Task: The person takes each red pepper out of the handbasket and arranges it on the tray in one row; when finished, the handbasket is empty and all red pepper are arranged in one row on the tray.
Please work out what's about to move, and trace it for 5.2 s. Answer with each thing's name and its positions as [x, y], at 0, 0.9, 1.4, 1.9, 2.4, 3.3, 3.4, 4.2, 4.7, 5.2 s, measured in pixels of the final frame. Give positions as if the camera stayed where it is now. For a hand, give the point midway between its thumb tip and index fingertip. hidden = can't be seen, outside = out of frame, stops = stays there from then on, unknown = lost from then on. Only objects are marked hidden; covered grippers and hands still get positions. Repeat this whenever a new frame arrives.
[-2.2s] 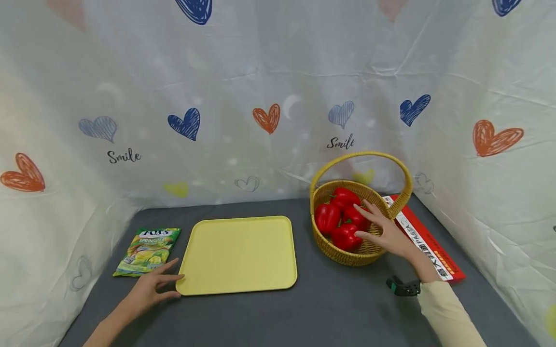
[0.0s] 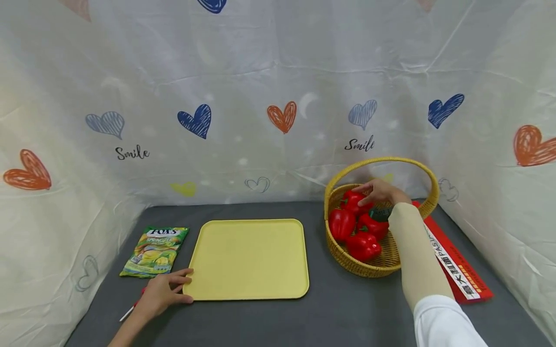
red bell pepper: [355, 200] [357, 203] [359, 198] [361, 198] [364, 204] [295, 231] [286, 232] [226, 225] [215, 223] [208, 222]
right hand: [353, 198] [351, 199] [361, 192] [364, 192] [367, 200] [297, 223] [288, 224] [226, 220] [215, 217] [208, 218]

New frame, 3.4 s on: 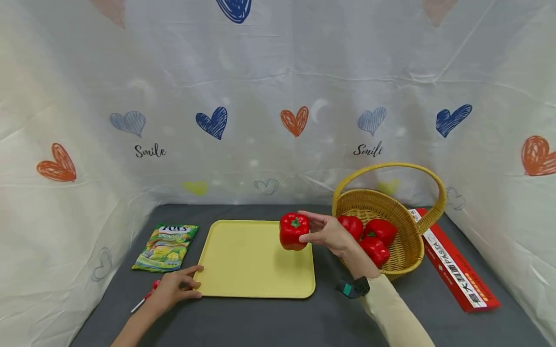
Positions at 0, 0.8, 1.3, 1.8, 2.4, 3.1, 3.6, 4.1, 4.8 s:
red bell pepper: [295, 231] [236, 224] [225, 221] [219, 220] stops
right hand: [297, 224] [236, 218] [225, 216] [219, 216] [221, 214] [273, 220] [337, 219] [371, 223] [375, 231]

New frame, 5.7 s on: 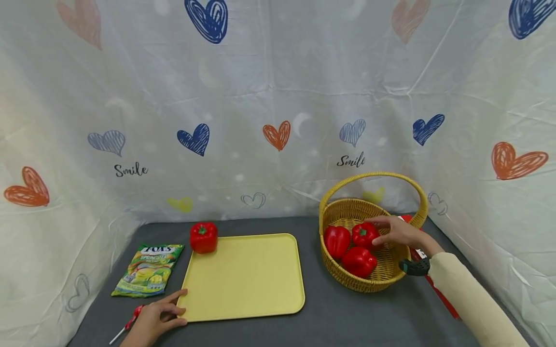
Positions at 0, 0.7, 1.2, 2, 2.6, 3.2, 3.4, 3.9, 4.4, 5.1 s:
red bell pepper: [366, 235] [362, 226] [365, 221] [329, 242] [285, 242] [257, 239] [253, 237] [241, 233] [231, 234] [229, 237]
right hand: [366, 231] [367, 221] [372, 216] [335, 235] [291, 235] [261, 234] [257, 230] [245, 227] [234, 229] [233, 231]

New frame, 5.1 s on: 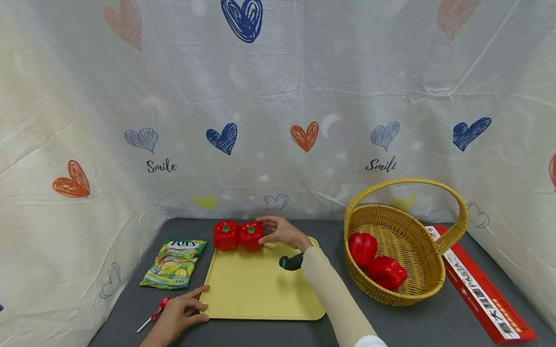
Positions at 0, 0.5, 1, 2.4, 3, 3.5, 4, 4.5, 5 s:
red bell pepper: [387, 273] [387, 273] [387, 273] [387, 273] [396, 266] [400, 251] [395, 247] stops
right hand: [256, 231] [279, 230] [353, 244] [386, 246] [387, 255] [399, 250] [392, 247] [396, 244] [398, 240]

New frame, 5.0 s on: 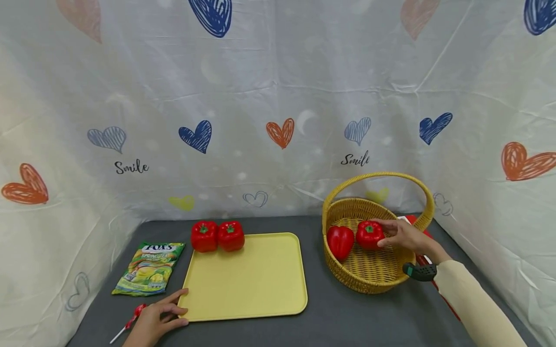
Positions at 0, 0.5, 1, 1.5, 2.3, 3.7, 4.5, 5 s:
red bell pepper: [370, 234] [375, 235] [373, 242] [353, 246] [292, 243] [257, 233] stops
right hand: [373, 231] [379, 231] [377, 235] [357, 239] [295, 237] [258, 229] [261, 228] [294, 230]

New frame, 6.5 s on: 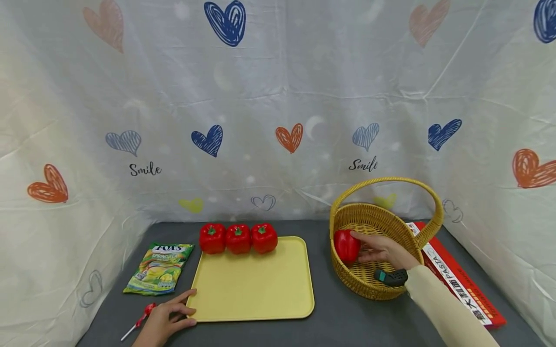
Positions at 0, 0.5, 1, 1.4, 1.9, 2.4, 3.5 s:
red bell pepper: [347, 246] [348, 245] [349, 247] [356, 243] [358, 243] [326, 251] [298, 241]
right hand: [350, 238] [354, 237] [353, 242] [362, 236] [363, 236] [331, 243] [299, 235]

